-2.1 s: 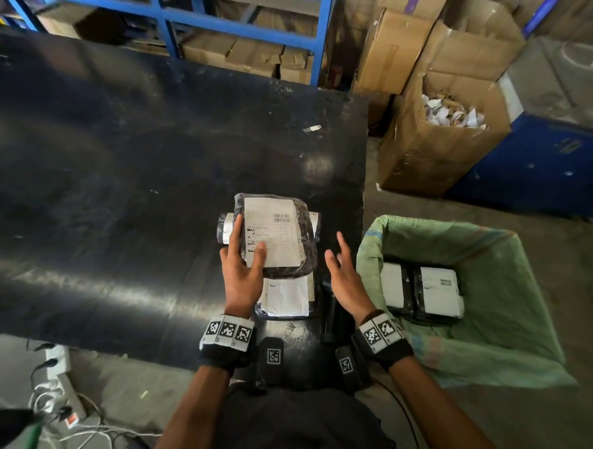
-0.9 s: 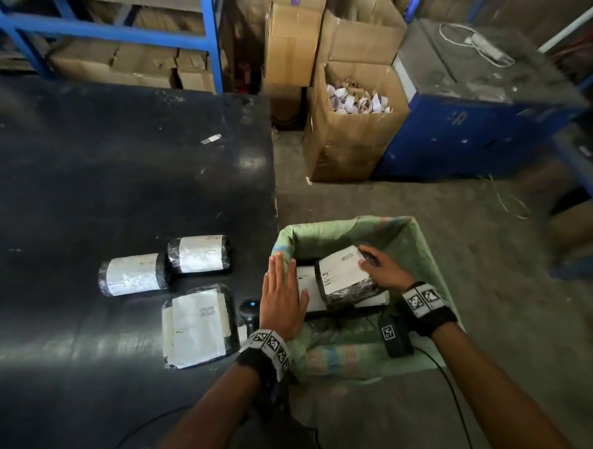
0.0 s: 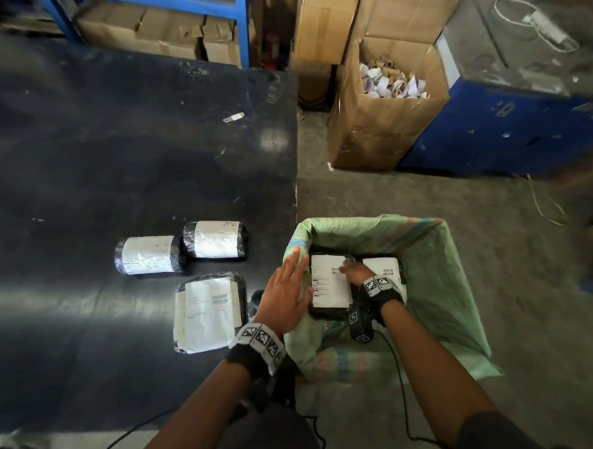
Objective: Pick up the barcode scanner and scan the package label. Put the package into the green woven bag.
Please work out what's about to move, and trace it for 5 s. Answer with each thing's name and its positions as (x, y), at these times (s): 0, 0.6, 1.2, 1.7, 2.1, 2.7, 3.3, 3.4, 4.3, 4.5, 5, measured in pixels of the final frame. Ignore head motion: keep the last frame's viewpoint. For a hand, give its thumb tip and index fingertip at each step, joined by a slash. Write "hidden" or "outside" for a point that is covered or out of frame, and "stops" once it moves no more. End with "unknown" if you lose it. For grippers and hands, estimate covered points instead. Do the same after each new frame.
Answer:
flat package with overhanging white label: (209, 313) (209, 313) (214, 311) (217, 301) (210, 305) (177, 277) (179, 270) (177, 269) (153, 274) (167, 271) (229, 266)
black handheld barcode scanner: (256, 305) (256, 305) (265, 321) (267, 319) (267, 316) (236, 282) (229, 277) (232, 276) (239, 315) stops
left hand: (312, 287)/(305, 254) (197, 327)/(172, 294) (215, 346)/(183, 304) (219, 322)/(191, 286) (202, 319)/(183, 291) (169, 295)/(134, 272) (170, 288)/(134, 264) (167, 287)/(131, 263) (142, 294)/(102, 269) (156, 290)/(122, 260) (214, 284)/(195, 246)
right hand: (338, 268)/(344, 262) (242, 307)/(270, 283) (262, 310)/(272, 292) (260, 299)/(267, 284) (264, 295)/(267, 285) (231, 254)/(224, 236) (224, 248)/(216, 232) (229, 248)/(223, 232) (236, 301)/(253, 282) (226, 286)/(238, 256) (243, 280)/(254, 245)

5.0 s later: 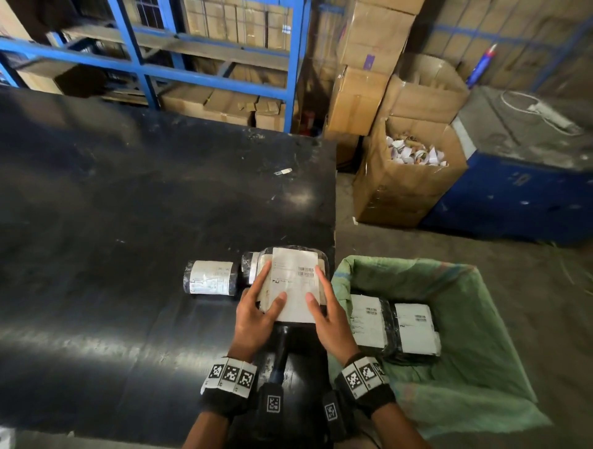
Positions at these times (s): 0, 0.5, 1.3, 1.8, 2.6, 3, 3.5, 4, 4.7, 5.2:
flat package with overhanging white label: (293, 284) (399, 298) (403, 307) (425, 310) (419, 325) stops
cylindrical black package with white label: (210, 278) (210, 278) (210, 278) (210, 278) (210, 278) (210, 278) (214, 276) (198, 274) (228, 281) (225, 281)
black handheld barcode scanner: (281, 352) (281, 352) (281, 352) (281, 352) (281, 352) (281, 352) (286, 336) (284, 323) (289, 306) (296, 338)
left hand: (284, 296)/(269, 264) (366, 301)/(356, 273) (347, 319)/(346, 290) (346, 323)/(347, 290) (355, 313)/(351, 290) (232, 274)/(225, 253) (200, 296)/(205, 254) (191, 299)/(186, 261) (224, 310)/(212, 271) (223, 310)/(208, 271)
right hand: (307, 296)/(316, 267) (418, 306)/(421, 279) (417, 305)/(415, 286) (438, 310)/(441, 290) (409, 295)/(412, 282) (296, 315)/(305, 304) (286, 316)/(298, 305) (287, 304)/(287, 291) (297, 282)/(286, 269) (297, 308)/(298, 304)

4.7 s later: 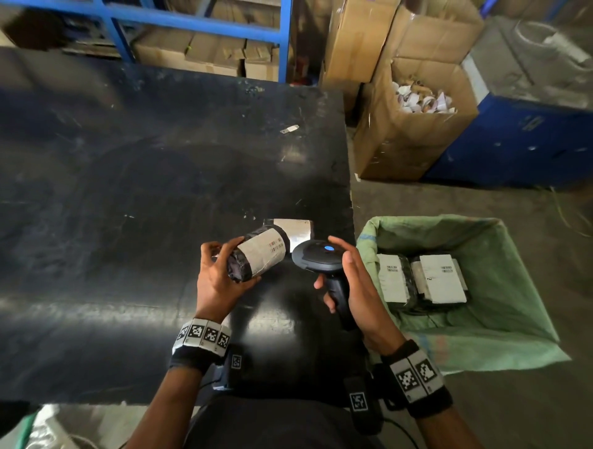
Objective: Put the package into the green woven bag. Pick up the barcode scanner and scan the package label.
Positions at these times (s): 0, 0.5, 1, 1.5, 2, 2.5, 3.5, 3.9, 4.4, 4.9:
cylindrical black package with white label: (258, 253) (256, 253) (260, 250) (301, 259) (374, 267) (420, 260) (398, 256) stops
black handheld barcode scanner: (331, 275) (329, 302) (308, 300) (306, 305) (306, 305) (306, 305) (306, 305) (306, 305) (309, 299) (339, 276)
left hand: (259, 282)/(241, 244) (258, 283)/(238, 244) (259, 280)/(240, 238) (289, 290)/(281, 241) (355, 291)/(353, 239) (394, 266)/(382, 236) (334, 232)/(325, 214) (284, 230)/(271, 210) (276, 250)/(277, 223) (285, 260)/(275, 228)
right hand: (344, 252)/(329, 238) (333, 275)/(331, 270) (313, 277)/(319, 272) (328, 293)/(338, 232) (391, 294)/(392, 243) (440, 280)/(429, 245) (385, 244)/(389, 230) (320, 273)/(332, 265) (314, 276)/(319, 269) (351, 255)/(344, 244)

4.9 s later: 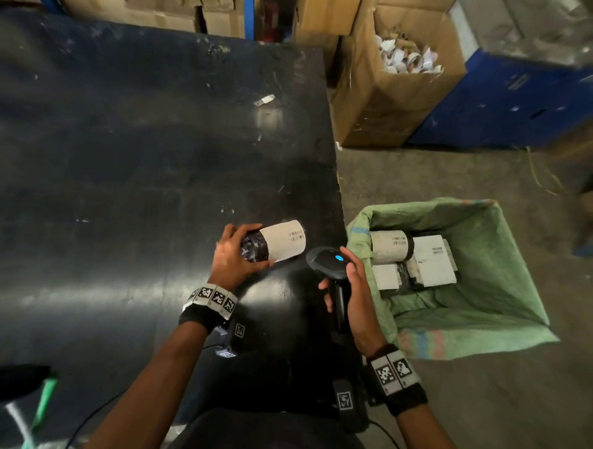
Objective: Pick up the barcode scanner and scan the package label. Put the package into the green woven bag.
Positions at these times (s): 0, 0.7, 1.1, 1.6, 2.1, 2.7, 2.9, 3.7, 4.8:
cylindrical black package with white label: (274, 243) (271, 252) (250, 260) (242, 264) (303, 266) (429, 275) (459, 261) (434, 239) (431, 234)
black handheld barcode scanner: (335, 280) (347, 288) (323, 306) (296, 296) stops
left hand: (273, 265)/(259, 229) (271, 280)/(253, 240) (251, 287)/(231, 248) (242, 294)/(220, 249) (287, 295)/(278, 242) (399, 280)/(385, 239) (401, 266)/(376, 233) (393, 267)/(378, 235) (221, 292)/(212, 269)
right hand: (349, 264)/(339, 248) (363, 269)/(347, 248) (324, 282)/(321, 280) (303, 273)/(307, 267) (332, 302)/(339, 235) (455, 303)/(452, 253) (481, 286)/(473, 243) (452, 248)/(451, 218) (303, 273)/(308, 264)

